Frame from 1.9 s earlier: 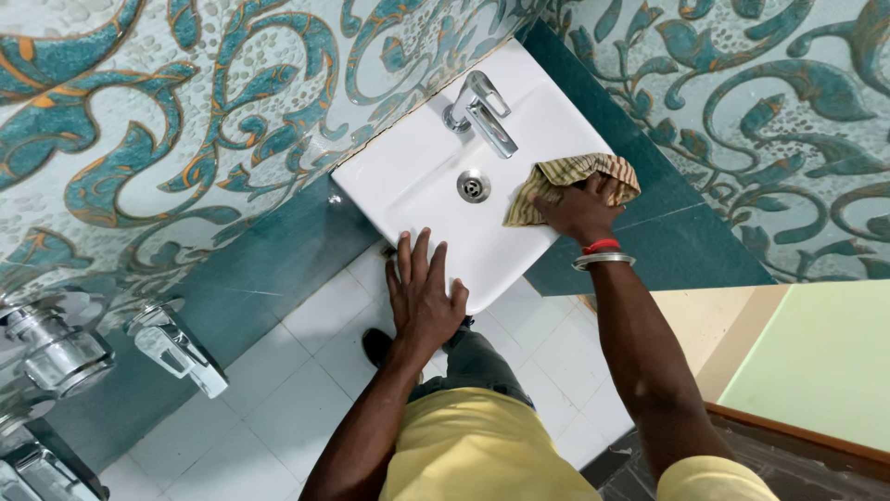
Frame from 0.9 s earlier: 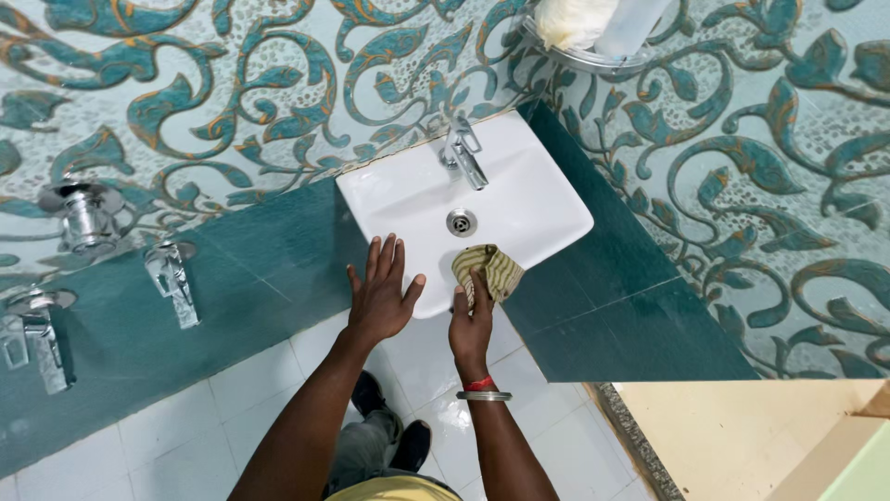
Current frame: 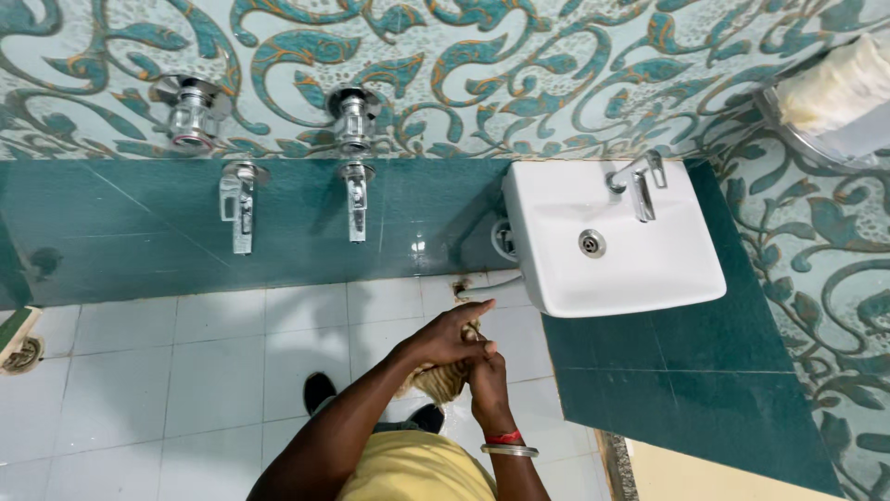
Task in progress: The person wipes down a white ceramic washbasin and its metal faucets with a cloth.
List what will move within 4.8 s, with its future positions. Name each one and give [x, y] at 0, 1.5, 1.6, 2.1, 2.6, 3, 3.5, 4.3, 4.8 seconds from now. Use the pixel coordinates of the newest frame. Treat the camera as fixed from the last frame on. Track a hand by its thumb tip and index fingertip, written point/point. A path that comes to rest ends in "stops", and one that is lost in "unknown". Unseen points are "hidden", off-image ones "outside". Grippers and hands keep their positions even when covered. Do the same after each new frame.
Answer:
striped yellow and brown cloth: [445, 373] [358, 217] [355, 186] [362, 89] [397, 85] [438, 95] [451, 110] [474, 124] [475, 124]
left hand: [494, 351]/[493, 301] [308, 190]/[305, 193] [305, 140]/[300, 132] [352, 123]/[332, 99] [382, 86]/[344, 33] [416, 112]/[403, 80] [413, 92]/[409, 77] [454, 124]/[452, 115] [455, 118]/[451, 111]
right hand: [477, 342]/[462, 334] [426, 221]/[421, 212] [436, 171]/[432, 164] [352, 132]/[367, 89] [389, 123]/[430, 70] [437, 108]/[476, 56] [468, 109]/[503, 70] [497, 110]/[521, 92] [496, 114]/[518, 94]

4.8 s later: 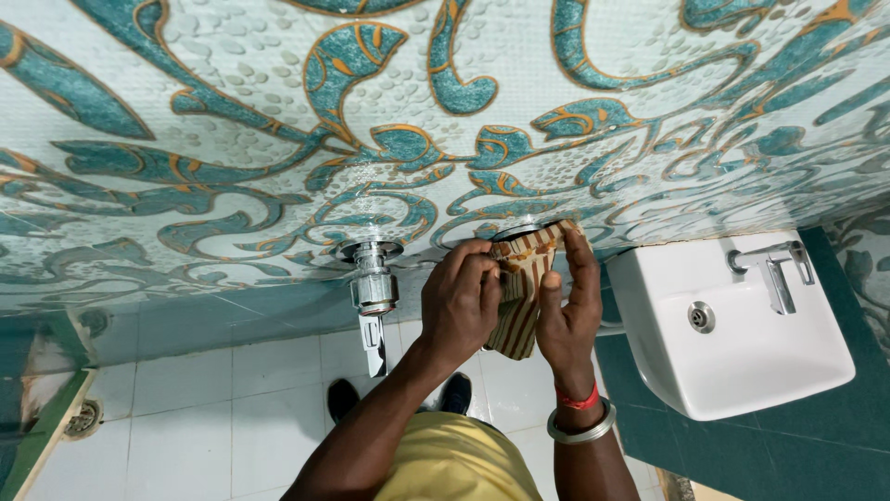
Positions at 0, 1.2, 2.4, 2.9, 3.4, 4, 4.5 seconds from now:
striped yellow and brown cloth: [520, 281] [512, 261] [433, 293] [481, 284] [492, 260] [484, 268] [474, 266]
left hand: [494, 272]/[489, 265] [489, 262]/[474, 248] [536, 344]/[522, 315] [466, 330]/[448, 308] [486, 259]/[510, 267] [484, 286]/[495, 293] [486, 274]/[491, 278]
right hand: [547, 273]/[574, 232] [490, 279]/[519, 249] [472, 296]/[488, 272] [489, 296]/[529, 260] [511, 292]/[520, 267] [511, 271]/[522, 263] [507, 270]/[510, 265]

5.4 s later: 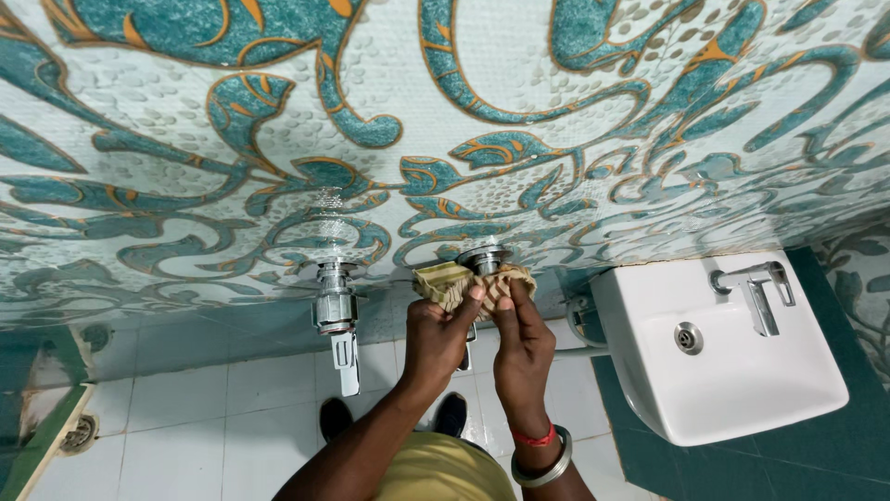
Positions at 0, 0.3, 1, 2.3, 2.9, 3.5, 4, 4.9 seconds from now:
striped yellow and brown cloth: [470, 287] [468, 286] [475, 287] [470, 305] [475, 302] [480, 299] [488, 299] [485, 281]
left hand: [478, 295]/[481, 310] [490, 290]/[486, 302] [511, 307]/[498, 300] [510, 334]/[489, 304] [503, 332]/[488, 294] [504, 327]/[480, 280] [495, 332]/[503, 296] [500, 323]/[498, 296]
right hand: [506, 304]/[509, 279] [508, 290]/[506, 282] [529, 311]/[503, 290] [501, 347]/[499, 280] [531, 317]/[503, 282] [533, 299]/[499, 276] [516, 302]/[501, 280] [519, 301]/[494, 282]

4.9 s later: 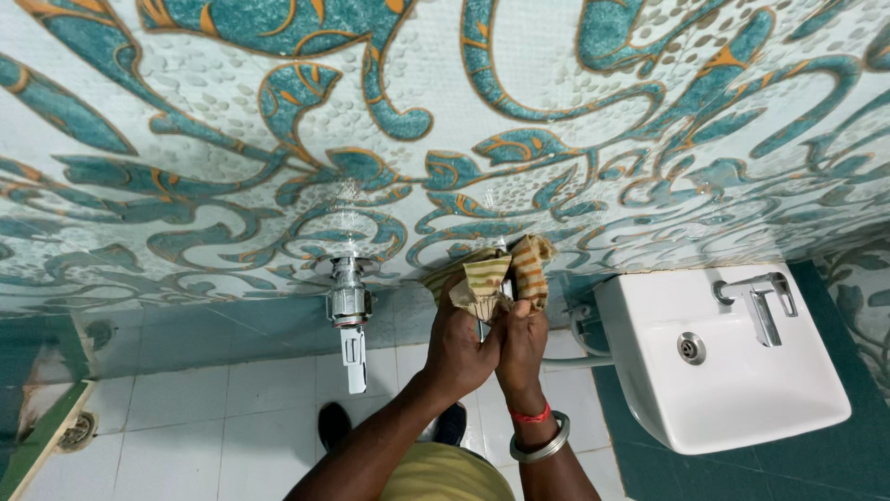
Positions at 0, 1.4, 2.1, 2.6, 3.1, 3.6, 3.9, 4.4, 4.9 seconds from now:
striped yellow and brown cloth: [491, 276] [500, 295] [491, 299] [483, 302] [478, 294] [477, 299] [479, 299] [483, 307] [477, 301]
left hand: [505, 316]/[504, 289] [514, 322]/[496, 295] [513, 332]/[498, 288] [509, 336]/[495, 300] [506, 330]/[501, 308] [500, 326]/[492, 295] [500, 329]/[493, 298] [501, 327]/[494, 294] [492, 320]/[485, 286]
right hand: [523, 297]/[499, 279] [606, 311]/[554, 273] [525, 271]/[533, 271] [523, 268]/[530, 274] [524, 265]/[531, 276] [524, 267]/[529, 275] [527, 266]/[535, 273] [529, 298]/[531, 296] [524, 289]/[507, 274]

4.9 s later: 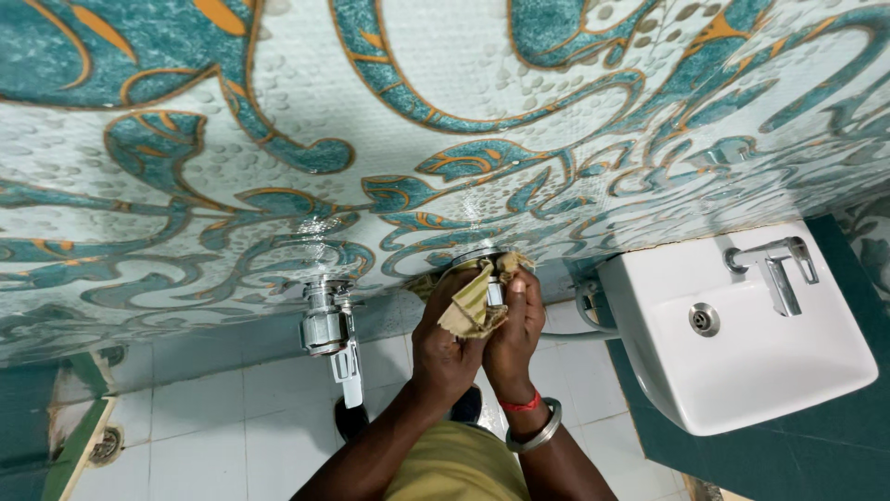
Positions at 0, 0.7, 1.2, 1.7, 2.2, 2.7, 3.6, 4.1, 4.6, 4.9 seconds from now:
striped yellow and brown cloth: [473, 298] [486, 296] [486, 314] [479, 303] [467, 290] [477, 304] [373, 354] [345, 437] [386, 423] [360, 308]
left hand: [489, 318]/[479, 284] [488, 325]/[483, 295] [499, 361]/[490, 313] [488, 342]/[486, 296] [468, 322]/[470, 294] [449, 305]/[470, 313] [259, 451]/[287, 422] [213, 489]/[246, 441] [326, 382]/[330, 351] [373, 338]/[348, 309]
right hand: [521, 281]/[503, 266] [485, 322]/[494, 293] [483, 391]/[510, 314] [577, 315]/[485, 284] [594, 338]/[489, 281] [413, 389]/[454, 308] [535, 479]/[482, 323] outside/[403, 409] [388, 426]/[400, 370] [356, 374]/[362, 311]

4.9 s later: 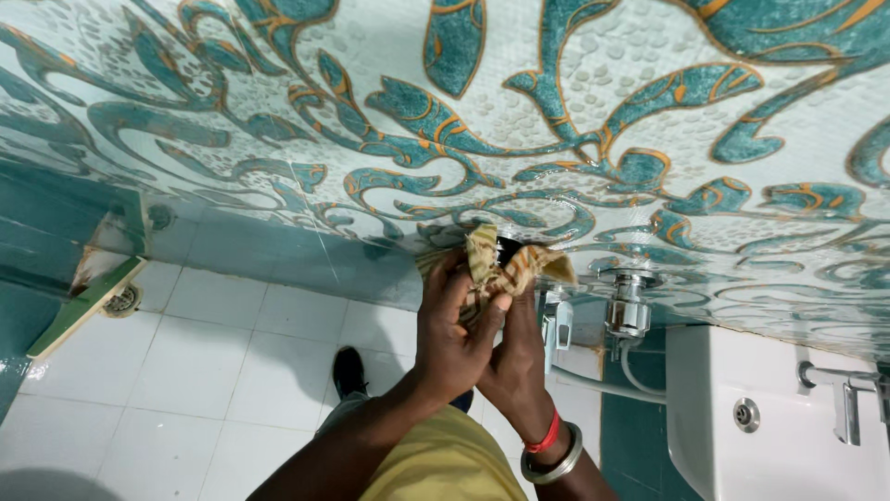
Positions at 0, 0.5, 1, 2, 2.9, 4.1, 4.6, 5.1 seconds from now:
striped yellow and brown cloth: [495, 267] [489, 275] [496, 270] [517, 276] [488, 272] [506, 258] [510, 263] [511, 272]
left hand: [506, 297]/[491, 263] [500, 297]/[490, 268] [461, 289]/[469, 281] [489, 314]/[488, 263] [526, 376]/[524, 300] [550, 347]/[547, 289] [551, 347]/[545, 293] [531, 355]/[530, 303]
right hand: [459, 325]/[491, 271] [462, 303]/[497, 268] [455, 291]/[503, 255] [483, 287]/[529, 258] [477, 312]/[522, 289] [497, 302]/[521, 285] [493, 308]/[535, 275] [497, 319]/[529, 296]

